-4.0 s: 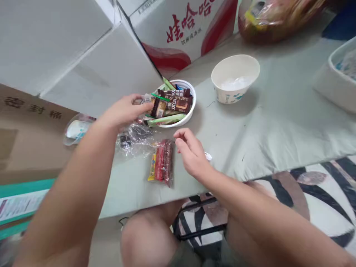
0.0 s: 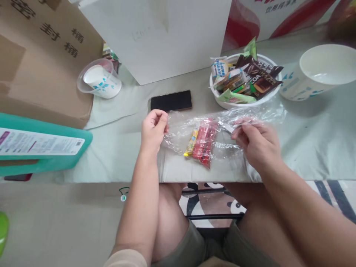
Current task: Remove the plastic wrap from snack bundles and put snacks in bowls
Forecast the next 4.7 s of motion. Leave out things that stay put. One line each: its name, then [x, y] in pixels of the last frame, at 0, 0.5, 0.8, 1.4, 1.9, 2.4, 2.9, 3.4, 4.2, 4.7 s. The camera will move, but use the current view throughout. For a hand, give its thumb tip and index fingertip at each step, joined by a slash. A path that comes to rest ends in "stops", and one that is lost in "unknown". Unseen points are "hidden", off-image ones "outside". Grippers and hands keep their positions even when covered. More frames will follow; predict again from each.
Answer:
clear plastic wrap: [214, 132] [209, 131] [204, 132] [206, 132] [203, 133] [204, 137] [211, 135] [217, 135] [214, 133] [208, 135]
left hand: [170, 112]/[165, 118] [168, 112]/[164, 113] [166, 120]/[152, 101] [163, 119]/[157, 112] [166, 116]/[161, 116] [171, 124]/[168, 125] [175, 121]/[171, 117] [180, 130]/[176, 125] [169, 119]/[171, 119] [167, 119]/[165, 117]
right hand: [237, 122]/[235, 129] [245, 116]/[239, 122] [231, 129]/[242, 111] [236, 128]/[242, 124] [237, 125]/[243, 124] [232, 128]/[246, 113] [244, 119]/[250, 120] [247, 117]/[256, 119] [247, 117]/[252, 116] [239, 120]/[242, 122]

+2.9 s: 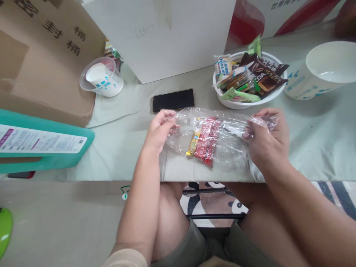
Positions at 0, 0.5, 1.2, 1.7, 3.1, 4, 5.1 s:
clear plastic wrap: [214, 133] [220, 133] [217, 132] [211, 134] [220, 137] [209, 133] [207, 132]
left hand: [177, 120]/[174, 116] [183, 128]/[179, 124] [171, 118]/[173, 118] [170, 117]/[167, 115] [161, 110]/[164, 117] [166, 129]/[166, 116] [166, 127]/[162, 112]
right hand: [248, 118]/[254, 118] [252, 116]/[261, 117] [252, 115]/[256, 114] [243, 118]/[246, 120] [285, 106]/[252, 127] [248, 129]/[257, 114] [245, 127]/[254, 115]

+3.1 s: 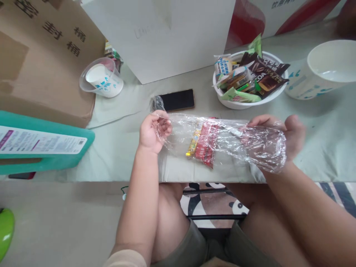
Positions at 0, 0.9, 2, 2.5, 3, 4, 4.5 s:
clear plastic wrap: [220, 138] [209, 133] [207, 133] [202, 131] [199, 130] [192, 125] [202, 127]
left hand: [160, 111]/[163, 117] [165, 129]/[165, 117] [166, 127]/[161, 113] [159, 122]/[152, 112] [157, 122]/[147, 114] [155, 117]/[143, 115] [178, 135]/[161, 131]
right hand: [286, 107]/[253, 128] [249, 130]/[258, 114] [245, 128]/[255, 115] [245, 126]/[250, 119] [245, 126]/[250, 121] [239, 134]/[234, 134] [218, 159]/[209, 124]

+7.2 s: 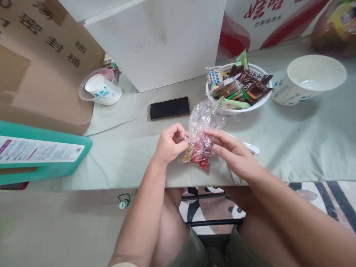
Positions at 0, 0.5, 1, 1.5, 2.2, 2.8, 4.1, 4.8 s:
clear plastic wrap: [205, 129] [203, 131] [203, 137] [204, 137] [204, 138] [204, 149] [201, 164] [205, 152]
left hand: [187, 144]/[180, 141] [190, 146]/[179, 141] [196, 141]/[191, 119] [198, 141]/[196, 127] [189, 133]/[183, 136] [190, 130]/[186, 134] [203, 139]/[192, 140] [203, 137]/[196, 134]
right hand: [209, 147]/[202, 134] [216, 144]/[207, 133] [215, 144]/[208, 138] [214, 144]/[207, 142] [219, 140]/[216, 133] [215, 144]/[216, 138] [204, 154]/[204, 139] [224, 160]/[210, 131]

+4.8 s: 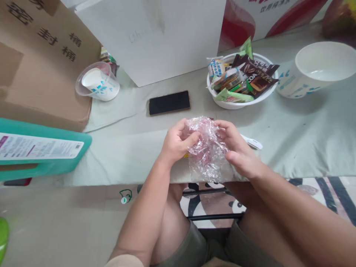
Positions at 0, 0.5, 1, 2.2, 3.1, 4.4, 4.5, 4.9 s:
clear plastic wrap: [206, 147] [208, 146] [205, 146] [202, 147] [200, 149] [202, 123] [209, 117] [241, 116]
left hand: [204, 132]/[196, 129] [211, 144]/[202, 136] [197, 137]/[196, 133] [199, 142]/[194, 136] [201, 134]/[189, 142] [204, 119]/[194, 111] [215, 120]/[198, 110] [250, 118]/[228, 106]
right hand: [226, 155]/[211, 126] [209, 142]/[214, 138] [219, 138]/[219, 139] [209, 146]/[210, 139] [207, 148]/[206, 142] [218, 131]/[219, 138] [216, 124]/[217, 132] [223, 121]/[224, 129]

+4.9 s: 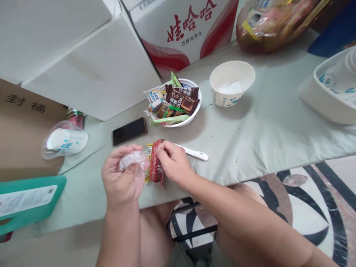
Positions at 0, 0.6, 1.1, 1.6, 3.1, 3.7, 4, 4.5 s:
clear plastic wrap: [133, 162] [238, 44] [237, 68] [236, 85] hidden hidden hidden hidden
wrapped red and yellow snack bundle: [156, 162] [156, 162] [156, 162] [157, 162] [126, 164] [132, 157] [130, 153] [142, 158]
white utility knife: [191, 152] [191, 152] [191, 152] [191, 152] [191, 152] [155, 170] [142, 180] [169, 148]
left hand: [142, 161]/[129, 152] [215, 65]/[241, 39] [217, 90]/[227, 90] [174, 118]/[154, 135] [116, 177]/[121, 161] [113, 163]/[122, 150] [105, 161]/[117, 151] [134, 169]/[121, 157]
right hand: [157, 151]/[158, 158] [160, 147]/[163, 153] [166, 143]/[171, 150] [170, 143]/[172, 148] unknown

